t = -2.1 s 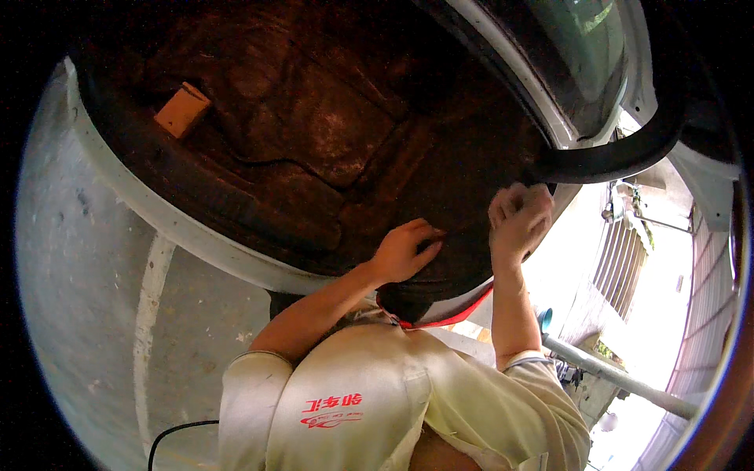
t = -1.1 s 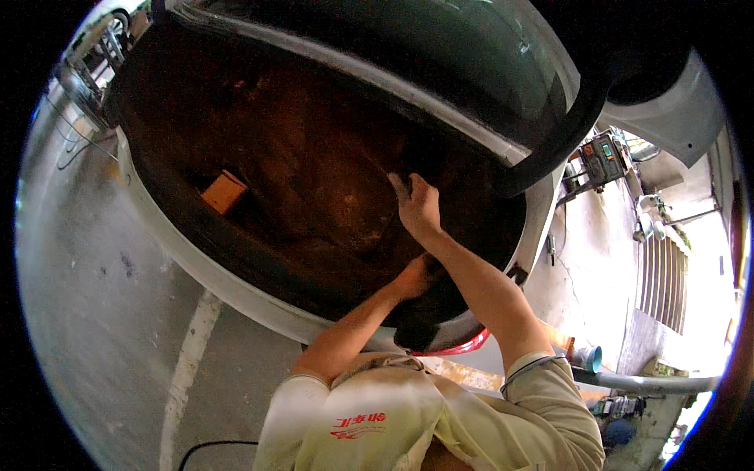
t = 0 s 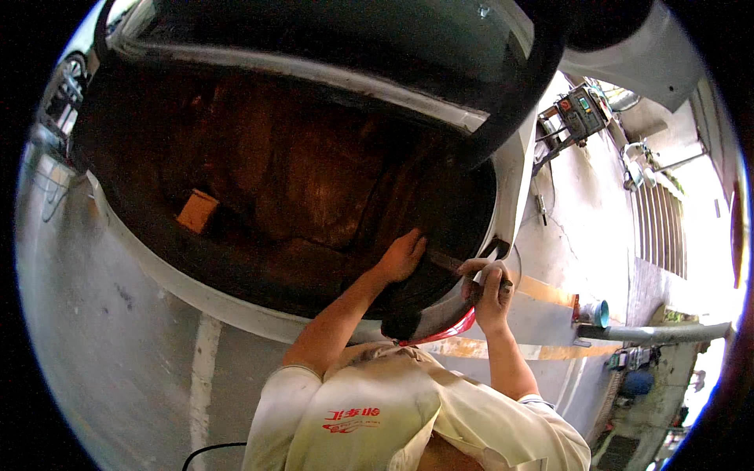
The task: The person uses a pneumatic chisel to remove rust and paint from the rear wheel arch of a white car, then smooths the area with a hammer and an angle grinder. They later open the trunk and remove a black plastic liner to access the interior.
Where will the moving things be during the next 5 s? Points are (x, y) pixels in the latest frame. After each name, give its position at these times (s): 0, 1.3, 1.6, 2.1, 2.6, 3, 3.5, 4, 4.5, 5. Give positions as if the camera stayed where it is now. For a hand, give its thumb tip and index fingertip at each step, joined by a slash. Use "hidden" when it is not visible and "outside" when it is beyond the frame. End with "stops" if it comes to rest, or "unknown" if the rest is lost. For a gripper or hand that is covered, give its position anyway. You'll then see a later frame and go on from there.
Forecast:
flat metal pry tool: (457, 266) hidden (387, 201) (451, 257) (360, 243) (306, 217) (274, 190) stops
black trunk side liner: (445, 214) (445, 214) (445, 214) (445, 214) (445, 214) (445, 214) (445, 214) (418, 227) (409, 217) (372, 237)
small black fastener clip: hidden hidden hidden (256, 48) (254, 60) (245, 67) (246, 61) stops
left hand: (425, 240)/(420, 237) (412, 259)/(410, 251) (403, 250)/(400, 239) (268, 50)/(261, 49) (270, 51)/(260, 51) (266, 60)/(260, 53) (391, 268)/(392, 236) (371, 260)/(363, 252) (349, 250)/(341, 249) (327, 236)/(311, 225)
right hand: (498, 266)/(478, 275) (368, 200)/(379, 206) (374, 164)/(377, 183) (510, 218)/(497, 236) (365, 231)/(363, 224) (311, 239)/(310, 235) (324, 336)/(323, 337) (320, 341)/(325, 332) (369, 221)/(434, 197) (366, 218)/(383, 172)

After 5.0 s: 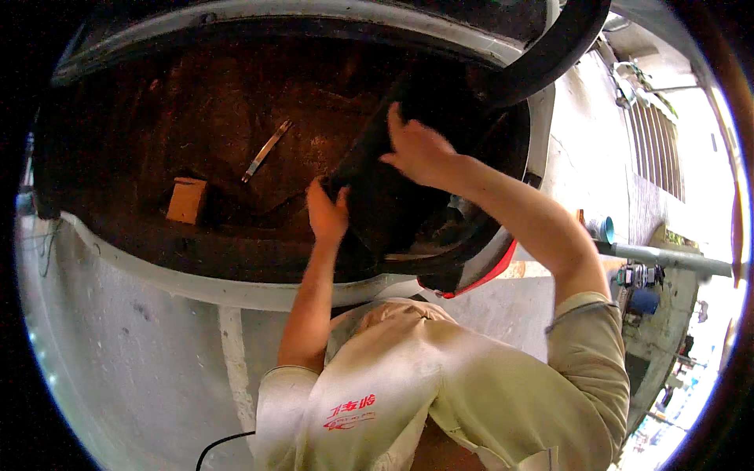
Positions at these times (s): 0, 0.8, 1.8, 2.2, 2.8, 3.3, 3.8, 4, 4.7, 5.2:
black trunk side liner: (389, 177) (400, 164) (394, 153) (403, 159) (402, 156) (402, 160) stops
left hand: (342, 186)/(321, 177) (450, 246)/(444, 241) (434, 221)/(430, 225) (428, 215)/(423, 221) (452, 238)/(444, 233) (442, 235)/(438, 224) (448, 235)/(437, 227) (443, 242)/(432, 235) (448, 235)/(441, 228) (447, 237)/(438, 228)
right hand: (384, 160)/(394, 108) (372, 154)/(363, 110) (384, 147)/(369, 107) (381, 145)/(369, 106) (379, 145)/(368, 107) (379, 145)/(373, 107) (380, 142)/(370, 108) (379, 141)/(371, 107) (378, 143)/(373, 108) (379, 140)/(375, 112)

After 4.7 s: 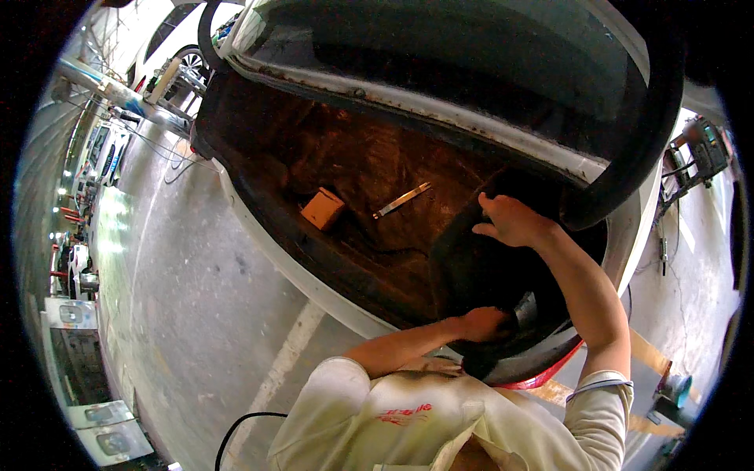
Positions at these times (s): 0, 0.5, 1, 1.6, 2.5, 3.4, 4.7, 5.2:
left hand: (510, 336)/(511, 328) (509, 338)/(508, 327) (500, 339)/(498, 329) (501, 340)/(501, 333) (507, 342)/(499, 332) (507, 340)/(506, 332) (486, 335)/(496, 323) (487, 335)/(492, 333)

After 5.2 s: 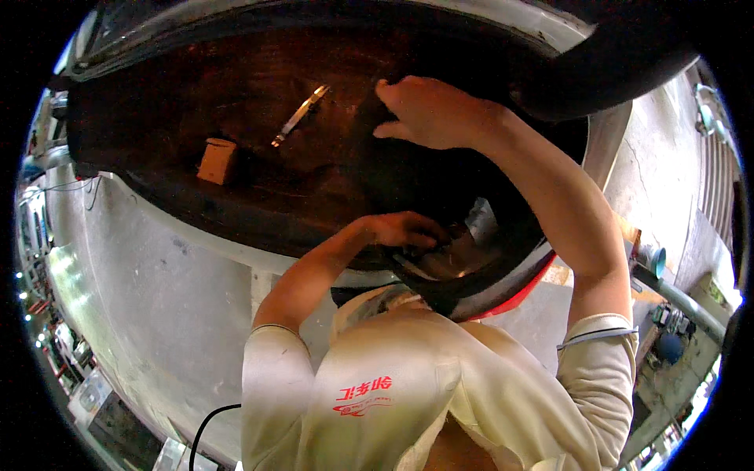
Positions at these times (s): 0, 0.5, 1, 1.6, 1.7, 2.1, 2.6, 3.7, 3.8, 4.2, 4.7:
left hand: (436, 244)/(442, 238) (440, 247)/(433, 240) (442, 235)/(441, 237) (442, 230)/(435, 229) (435, 231)/(424, 230) (414, 196)/(412, 211) (406, 204)/(420, 220) (413, 208)/(417, 221) (426, 217)/(425, 223) (438, 236)/(434, 236) (354, 188)/(343, 187)

